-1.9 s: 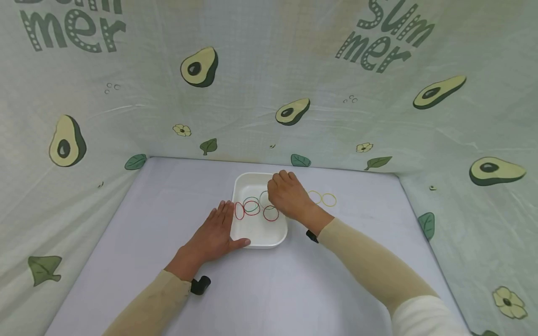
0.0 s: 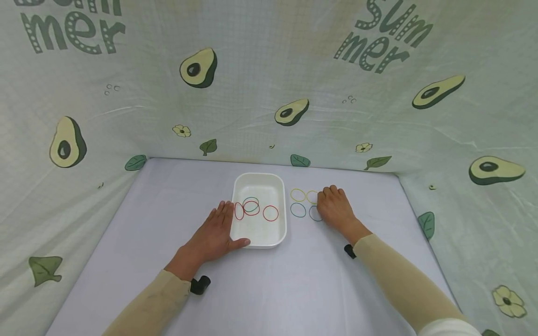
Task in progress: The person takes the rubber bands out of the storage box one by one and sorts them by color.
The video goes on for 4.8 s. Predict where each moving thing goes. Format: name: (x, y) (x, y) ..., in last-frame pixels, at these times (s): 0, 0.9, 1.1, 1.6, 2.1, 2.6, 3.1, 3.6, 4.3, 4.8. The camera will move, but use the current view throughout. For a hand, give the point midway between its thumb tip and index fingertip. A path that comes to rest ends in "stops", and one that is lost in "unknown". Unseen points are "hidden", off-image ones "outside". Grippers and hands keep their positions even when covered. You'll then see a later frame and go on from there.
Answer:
green rubber band: (251, 203) (251, 203) (251, 203) (251, 203) (251, 203) (249, 205) (249, 206) (248, 207) (265, 194) (285, 191)
right hand: (327, 203) (274, 180) (261, 184) (248, 193) (248, 193) (249, 198) (250, 202) (253, 197) (277, 186) (299, 187)

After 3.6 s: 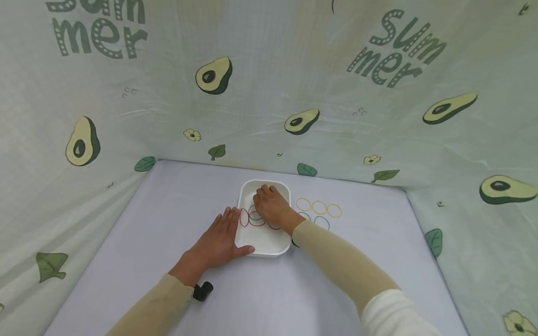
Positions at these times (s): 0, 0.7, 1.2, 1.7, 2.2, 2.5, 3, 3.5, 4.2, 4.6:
green rubber band: (256, 213) (273, 200) (293, 199) (326, 204) (340, 222) (342, 225) stops
right hand: (260, 203) (285, 193) (307, 195) (339, 201) (356, 220) (360, 222) (358, 221) (352, 217) (309, 196) (277, 192)

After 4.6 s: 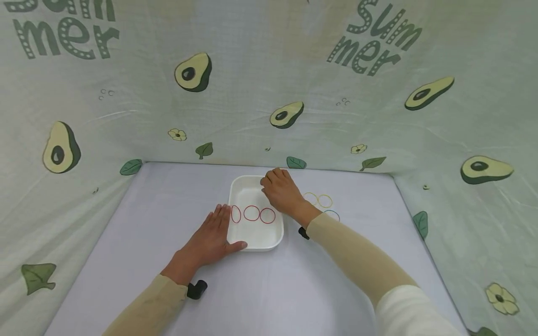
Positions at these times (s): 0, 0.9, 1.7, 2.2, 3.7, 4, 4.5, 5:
red rubber band: (251, 213) (251, 213) (250, 214) (246, 214) (292, 192) (299, 201) (298, 223) (295, 228)
right hand: (265, 187) (242, 209) (243, 210) (247, 204) (307, 185) (313, 195) (309, 215) (307, 221)

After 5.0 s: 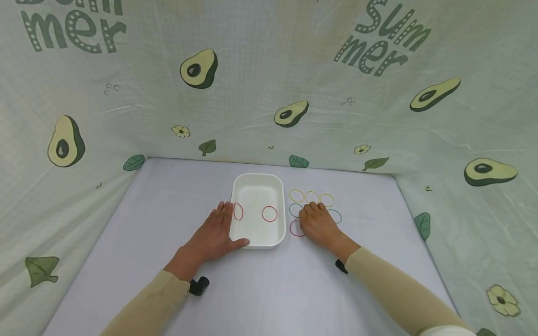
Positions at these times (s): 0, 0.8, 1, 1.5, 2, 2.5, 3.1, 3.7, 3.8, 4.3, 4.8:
red rubber band: (269, 214) (269, 214) (269, 214) (269, 214) (269, 214) (269, 214) (265, 215) (261, 216) (259, 217) (252, 219) (255, 211)
right hand: (310, 220) (309, 216) (307, 213) (300, 205) (269, 200) (263, 205) (253, 211) (252, 217) (252, 217) (255, 209) (260, 201)

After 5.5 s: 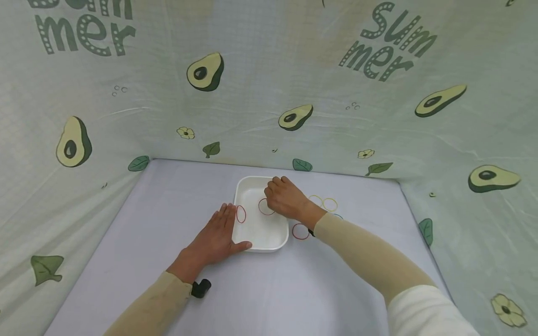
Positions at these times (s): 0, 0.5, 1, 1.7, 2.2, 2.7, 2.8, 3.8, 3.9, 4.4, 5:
red rubber band: (266, 206) (277, 202) (295, 204) (314, 220) (320, 233) (321, 235) (322, 235) (322, 235) (322, 235) hidden hidden
right hand: (274, 196) (287, 195) (306, 198) (324, 215) (331, 226) (332, 229) (332, 229) (323, 216) (319, 213) (276, 197) (247, 203)

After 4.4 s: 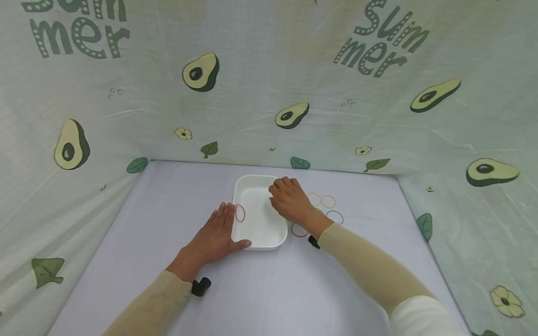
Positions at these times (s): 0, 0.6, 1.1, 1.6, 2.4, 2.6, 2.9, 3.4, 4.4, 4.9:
right hand: (274, 196) (245, 202) (242, 205) (240, 208) (241, 212) (242, 209) (242, 206) (241, 207) (251, 205) (243, 210)

